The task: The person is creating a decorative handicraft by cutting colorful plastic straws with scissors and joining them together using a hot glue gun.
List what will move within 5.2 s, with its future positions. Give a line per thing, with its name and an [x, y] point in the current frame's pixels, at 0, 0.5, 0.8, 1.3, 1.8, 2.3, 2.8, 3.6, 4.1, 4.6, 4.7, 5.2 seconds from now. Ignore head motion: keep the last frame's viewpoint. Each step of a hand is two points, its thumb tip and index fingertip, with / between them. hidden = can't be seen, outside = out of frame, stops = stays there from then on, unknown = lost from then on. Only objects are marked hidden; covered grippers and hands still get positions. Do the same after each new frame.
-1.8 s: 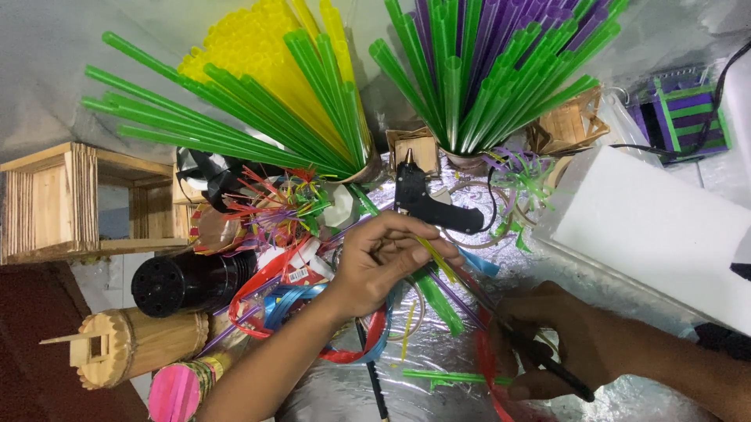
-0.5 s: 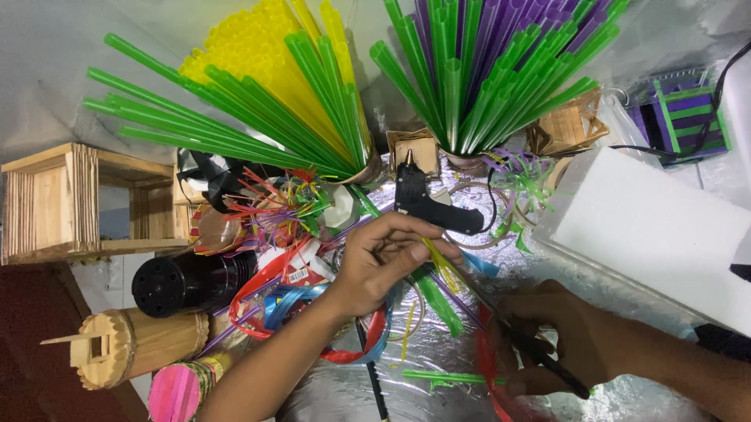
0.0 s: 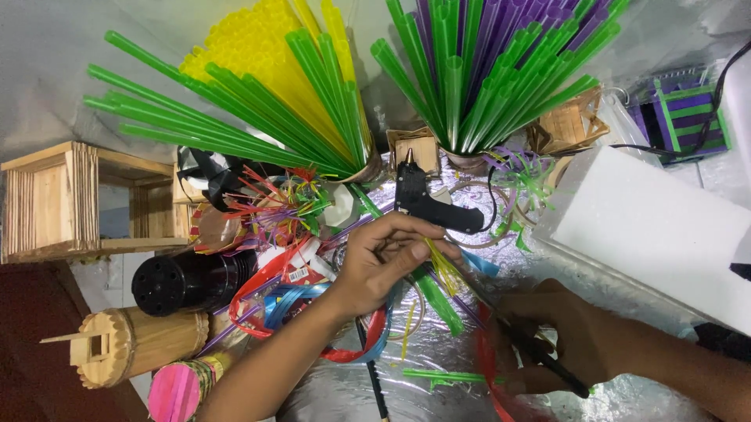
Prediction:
fringed yellow straw piece: [442, 263] [448, 268] [451, 271] [455, 273] [454, 271] [450, 268] [450, 268] [455, 270] [456, 272] [456, 271] [456, 271] [460, 276]
left hand: [427, 248]/[442, 236] [432, 253]/[445, 240] [436, 256]/[447, 244] [441, 260]/[449, 242] [441, 259]/[448, 241] [439, 255]/[444, 237] [437, 254]/[443, 236] [446, 264]/[450, 241] [448, 265]/[453, 243] [440, 256]/[447, 238] [439, 256]/[446, 239] [445, 260]/[449, 238]
right hand: [497, 387]/[508, 359] [502, 387]/[505, 361] [503, 386]/[505, 363] [497, 384]/[505, 354] [497, 381]/[500, 355] [496, 378]/[507, 352] [496, 377]/[502, 349] [498, 380]/[504, 352] [495, 376]/[502, 346] stops

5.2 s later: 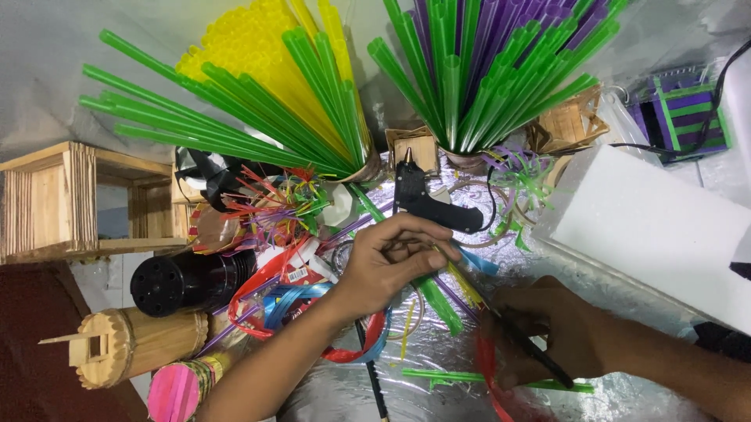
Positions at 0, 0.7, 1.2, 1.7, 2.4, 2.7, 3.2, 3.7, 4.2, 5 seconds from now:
black-handled scissors: [505, 322] [502, 321] [503, 321] [503, 320] [505, 325] [510, 316] [508, 282] [515, 274] [522, 268] [518, 273]
fringed yellow straw piece: [459, 275] [458, 276] [461, 279] [459, 277] [447, 261] [421, 241] [445, 271] [472, 279] [463, 249] [428, 227]
left hand: [444, 260]/[447, 237] [438, 254]/[444, 235] [441, 255]/[447, 238] [438, 250]/[445, 238] [428, 246]/[432, 230] [396, 223]/[401, 210] [432, 247]/[445, 250] [455, 270]/[463, 272] [435, 253]/[458, 238] [425, 253]/[434, 217]
right hand: [500, 379]/[500, 344] [495, 379]/[498, 347] [495, 377]/[499, 344] [494, 377]/[503, 345] [513, 387]/[499, 344] [506, 374]/[501, 344] [479, 324]/[493, 297] [484, 298]/[490, 284] [519, 246]/[504, 267] [503, 271]/[497, 284]

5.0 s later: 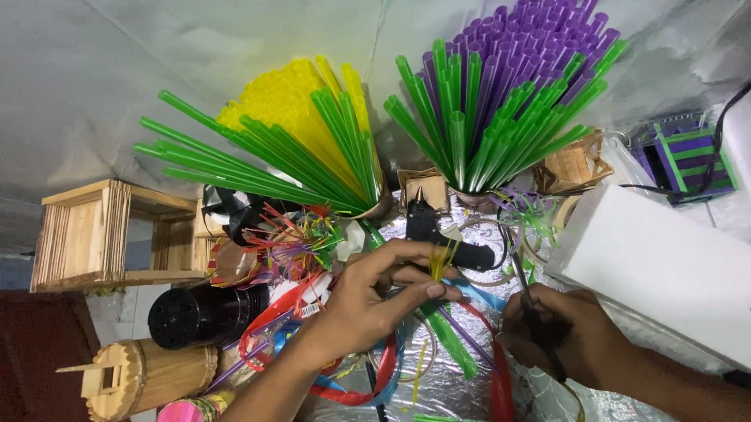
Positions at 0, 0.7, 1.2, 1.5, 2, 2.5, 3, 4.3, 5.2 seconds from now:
black-handled scissors: [532, 312] [530, 309] [524, 324] [521, 348] [518, 349] [518, 338] [515, 341] [515, 343] [509, 338]
fringed yellow straw piece: [440, 263] [436, 257] [434, 245] [403, 247] [427, 283] [461, 291] [465, 280] stops
left hand: [438, 288]/[446, 252] [435, 283]/[446, 240] [435, 280]/[434, 227] [435, 276]/[436, 252] [462, 297]/[453, 282] [470, 306]/[467, 272] [467, 291]/[469, 285] [456, 284]/[462, 285] [461, 288]/[464, 285]
right hand: [517, 309]/[511, 322] [522, 289]/[509, 325] [493, 359]/[503, 346] [492, 375]/[500, 355] [491, 387]/[502, 359] [485, 379]/[502, 356] [485, 383]/[508, 361] [488, 391]/[504, 362] [487, 386]/[502, 352]

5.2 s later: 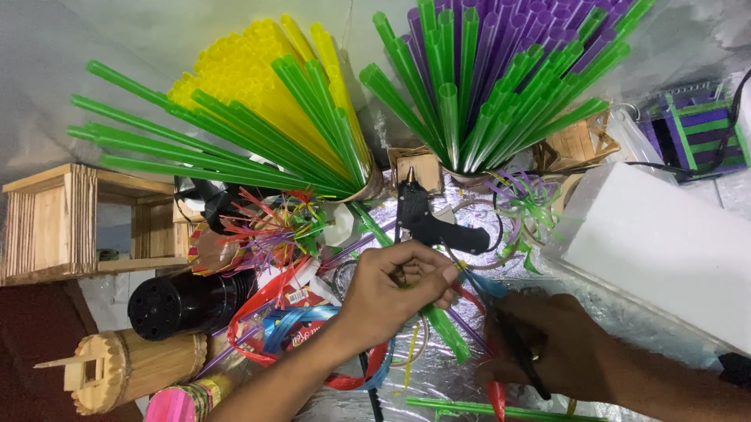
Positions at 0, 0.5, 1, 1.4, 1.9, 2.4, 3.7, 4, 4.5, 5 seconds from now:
black-handled scissors: [503, 325] [511, 333] [514, 339] [515, 336] [510, 331] [515, 336] [511, 356] stops
fringed yellow straw piece: [455, 268] [442, 246] [443, 245] [446, 247] [459, 264] [456, 277] [439, 271] [444, 278] [436, 285] [442, 289]
left hand: [453, 279]/[456, 275] [434, 256]/[446, 237] [436, 259]/[449, 231] [447, 268]/[453, 226] [456, 280]/[462, 245] [457, 285]/[470, 267] [426, 259]/[429, 252] [430, 263]/[434, 253] [425, 260]/[424, 249] [427, 258]/[428, 248]
right hand: [480, 374]/[495, 339] [489, 385]/[503, 347] [494, 392]/[506, 357] [500, 394]/[501, 356] [498, 388]/[501, 349] [497, 393]/[494, 347] [501, 411]/[498, 377] [499, 409]/[504, 376] [499, 405]/[502, 379] [497, 402]/[492, 373]

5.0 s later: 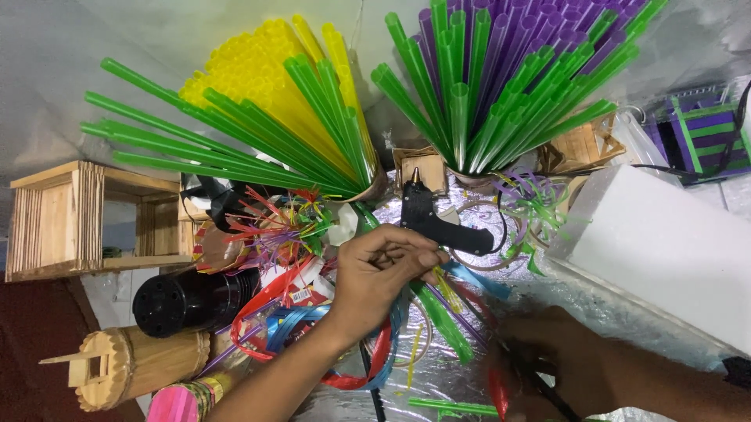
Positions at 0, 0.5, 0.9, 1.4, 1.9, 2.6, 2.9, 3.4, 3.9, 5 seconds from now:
fringed yellow straw piece: [447, 288] [449, 287] [460, 288] [469, 292] [457, 280] [476, 300] [481, 305] [482, 305] [482, 303] [446, 273]
left hand: [432, 258]/[433, 248] [431, 256]/[434, 245] [440, 263]/[445, 252] [450, 274]/[458, 255] [439, 267]/[442, 247] [455, 279]/[457, 268] [460, 286]/[463, 278] [461, 282]/[463, 277] [461, 281]/[462, 278] [427, 251]/[433, 234]
right hand: [502, 401]/[496, 374] [507, 408]/[498, 371] [507, 412]/[508, 375] [511, 412]/[503, 371] [514, 409]/[506, 375] [514, 411]/[509, 373] [506, 411]/[498, 374] [505, 406]/[504, 376] [491, 395]/[496, 367] [508, 420]/[509, 371]

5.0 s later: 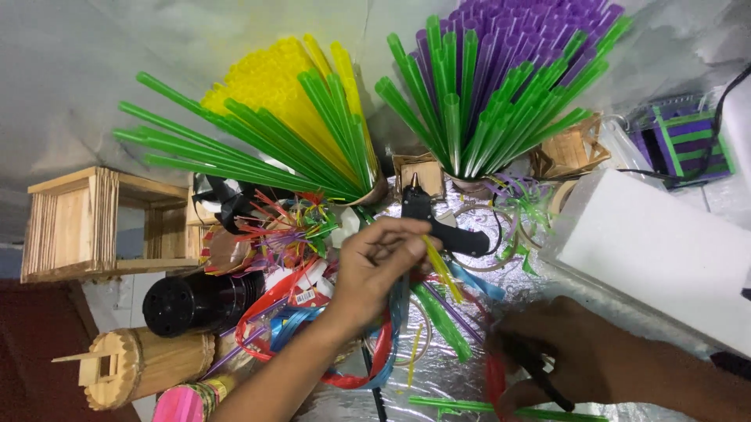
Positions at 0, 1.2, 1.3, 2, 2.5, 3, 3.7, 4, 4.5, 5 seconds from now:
black-handled scissors: [522, 352] [494, 339] stops
fringed yellow straw piece: [441, 267] [455, 297] [456, 295] [457, 301] [459, 307] [454, 300] [455, 287] [441, 280] [438, 283] [413, 285]
left hand: [422, 247]/[428, 231] [451, 297]/[451, 276] [450, 294]/[451, 276] [458, 301]/[448, 271] [457, 294]/[454, 273] [452, 286]/[448, 260] [455, 282]/[445, 258] [438, 273]/[424, 254] [438, 279]/[424, 259] [396, 273]/[368, 262]
right hand: [502, 408]/[502, 363] [460, 315]/[457, 290] [463, 311]/[456, 291] [463, 313]/[455, 295] [471, 307]/[463, 293] [469, 299]/[460, 280] [467, 291]/[462, 280] [478, 275]/[466, 250] [455, 245]/[446, 228] [448, 250]/[443, 225]

